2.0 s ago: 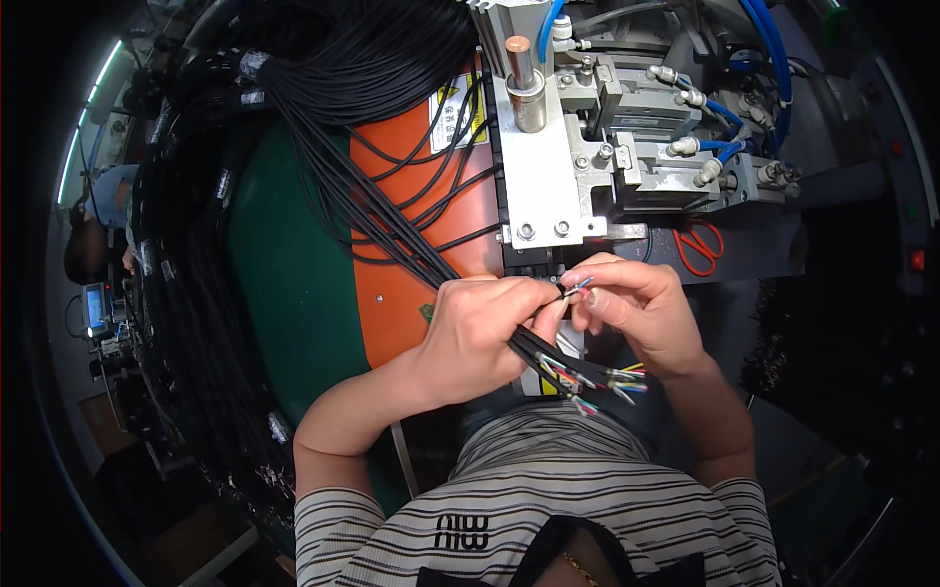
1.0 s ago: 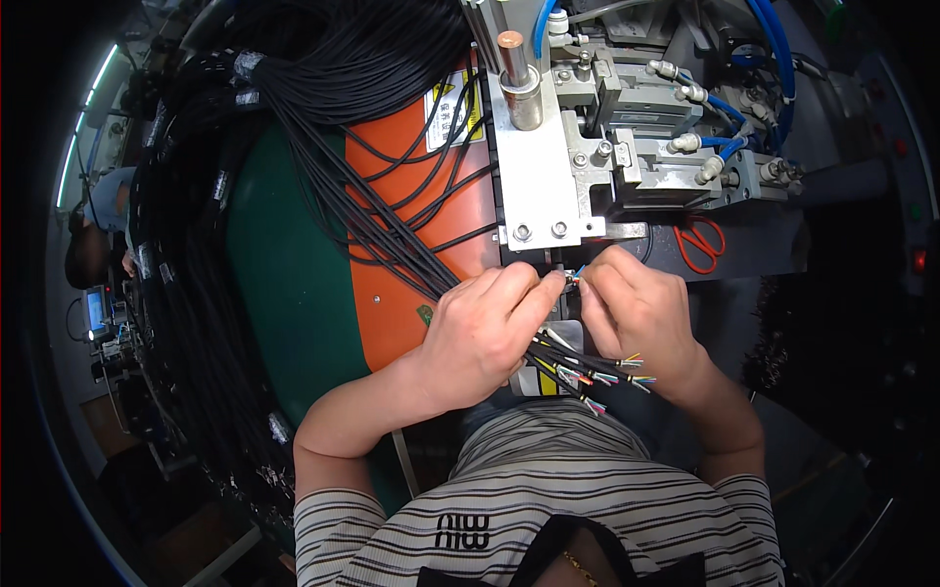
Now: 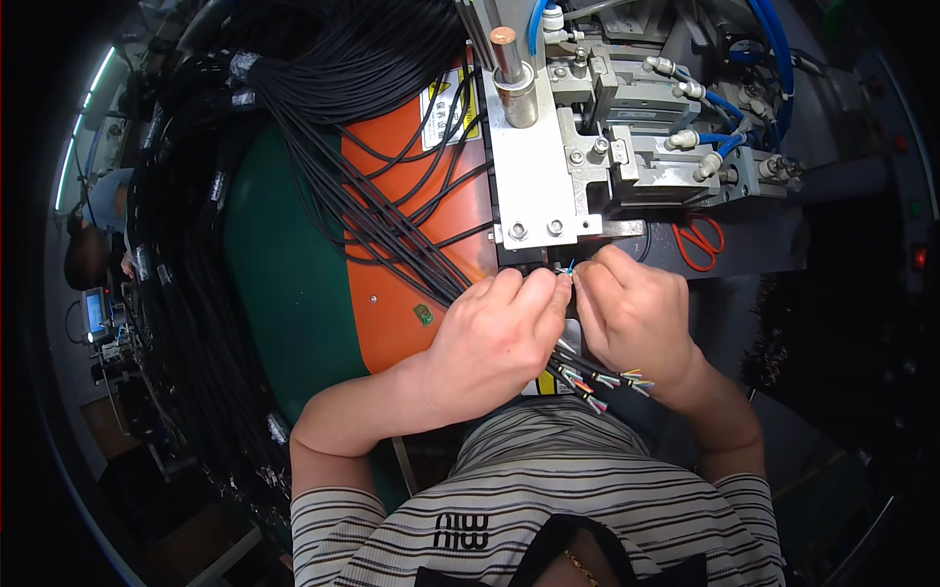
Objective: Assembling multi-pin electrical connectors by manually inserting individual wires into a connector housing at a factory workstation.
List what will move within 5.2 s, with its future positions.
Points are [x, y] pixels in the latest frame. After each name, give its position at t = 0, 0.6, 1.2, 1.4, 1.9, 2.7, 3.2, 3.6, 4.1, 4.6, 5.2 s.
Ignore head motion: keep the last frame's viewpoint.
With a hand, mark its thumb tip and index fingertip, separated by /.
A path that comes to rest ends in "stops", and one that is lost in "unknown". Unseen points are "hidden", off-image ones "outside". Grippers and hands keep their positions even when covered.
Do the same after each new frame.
bunch of black cables: [427, 266] [424, 261] [382, 263] [404, 267] [411, 260] [412, 262] [415, 263] [415, 264] [419, 263] [418, 266] [384, 242]
black multi-wire cable: [560, 273] [555, 270] [473, 248] stops
black multi-wire cable: hidden hidden hidden [547, 304] [567, 304] [555, 289] [555, 291] [557, 277] [559, 270] [559, 271] [515, 271]
left hand: [536, 326]/[569, 275] [535, 320]/[570, 274] [487, 289]/[494, 256] [529, 329]/[539, 294] [541, 325]/[559, 291] [552, 303]/[550, 291] [545, 317]/[549, 310] [527, 324]/[555, 272] [535, 320]/[569, 273] [541, 318]/[559, 280] [484, 296]/[501, 256]
right hand: [585, 280]/[585, 271] [583, 270]/[584, 262] [585, 321]/[576, 284] [576, 310]/[569, 277] [590, 291]/[577, 283] [583, 292]/[561, 274] [579, 293]/[572, 282] [583, 287]/[587, 281] [590, 283]/[591, 278] [584, 279]/[584, 270] [582, 275]/[588, 264]

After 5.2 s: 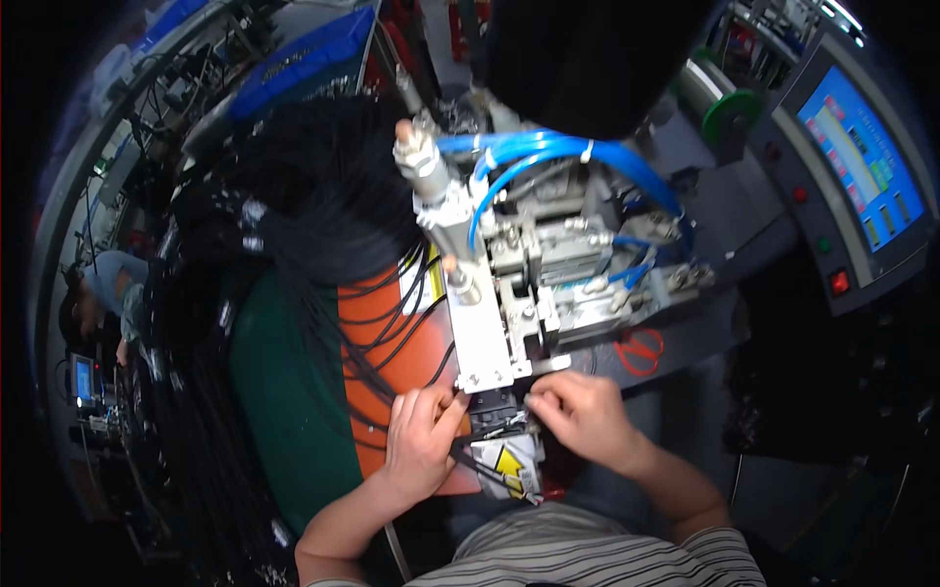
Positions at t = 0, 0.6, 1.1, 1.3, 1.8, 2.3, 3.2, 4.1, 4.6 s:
bunch of black cables: [374, 384] [388, 397] [402, 399] [398, 402] [400, 396] [399, 397] [404, 403] stops
black multi-wire cable: [477, 404] [444, 382] stops
black multi-wire cable: hidden [503, 414] [523, 418] [502, 418] [501, 427] [504, 421] [512, 405] stops
left hand: [456, 424]/[467, 393] [493, 437]/[494, 412] [513, 446]/[509, 421] [523, 450]/[498, 426] [506, 435]/[503, 426] [506, 437]/[504, 445] [493, 448]/[514, 406] [500, 438]/[519, 399] [496, 435]/[509, 404]
right hand: [533, 400]/[537, 391] [525, 410]/[512, 404] [524, 420]/[516, 408] [517, 434]/[504, 396] [529, 416]/[512, 411] [525, 419]/[515, 414] [531, 407]/[536, 404] [535, 401]/[535, 396] [536, 396]/[536, 396]

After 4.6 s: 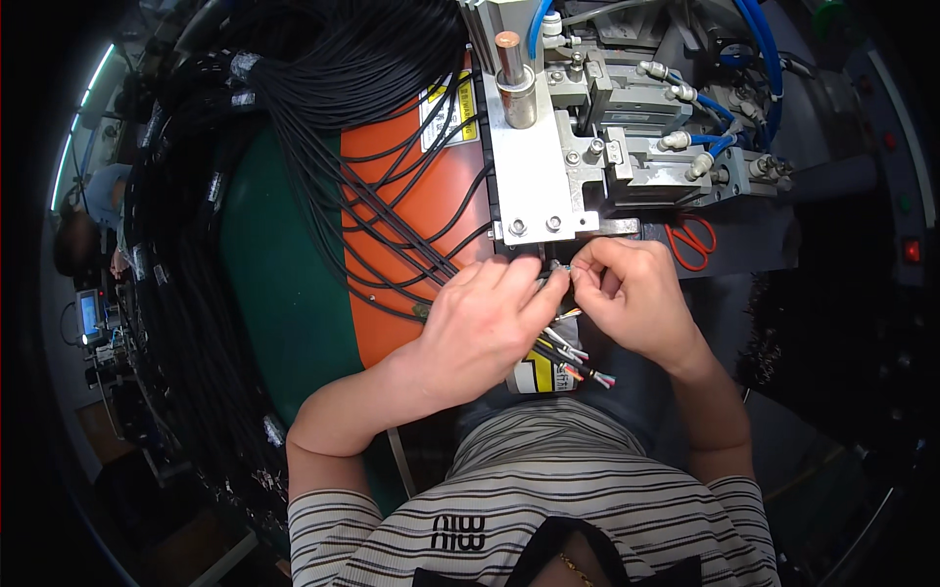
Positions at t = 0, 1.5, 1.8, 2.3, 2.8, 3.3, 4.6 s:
black multi-wire cable: [555, 271] [471, 235] stops
black multi-wire cable: hidden [539, 277] [550, 287] [555, 290] [555, 294] [555, 278] [553, 273]
left hand: [528, 315]/[549, 277] [540, 297]/[536, 298] [547, 301]/[544, 296] [548, 313]/[540, 314] [545, 319]/[531, 326] [526, 330]/[554, 274] [520, 316]/[548, 276]
right hand: [580, 271]/[580, 271] [565, 303]/[553, 253] [589, 284]/[563, 258] [574, 291]/[557, 278] [574, 294]/[560, 286] [580, 285]/[587, 284] [576, 275]/[579, 269]

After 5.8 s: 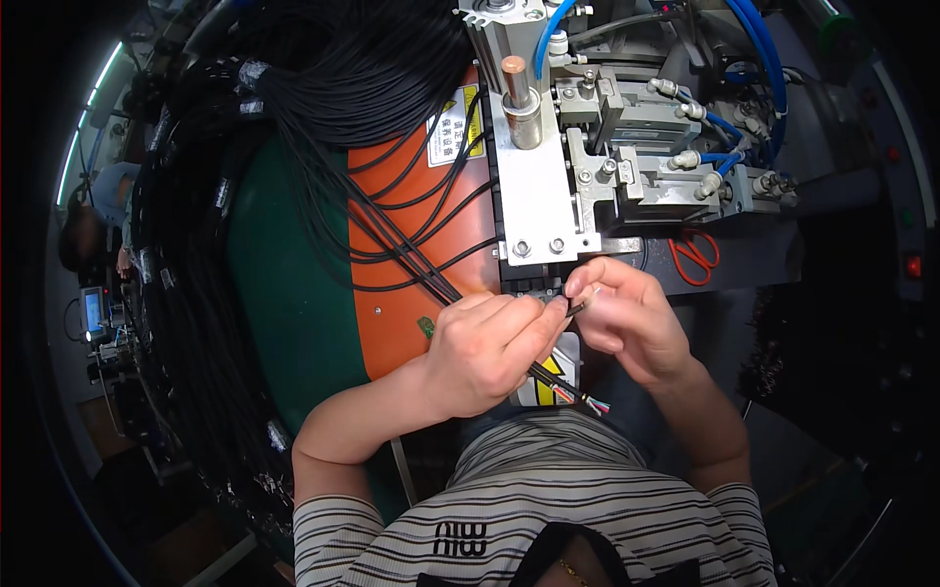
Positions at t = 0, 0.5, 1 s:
black multi-wire cable: [571, 311] [554, 298] [555, 299]
left hand: [557, 329]/[562, 307] [550, 315]/[546, 309] [552, 314]/[546, 321]
right hand: [580, 300]/[573, 288] [564, 324]/[568, 280] [575, 304]/[557, 290]

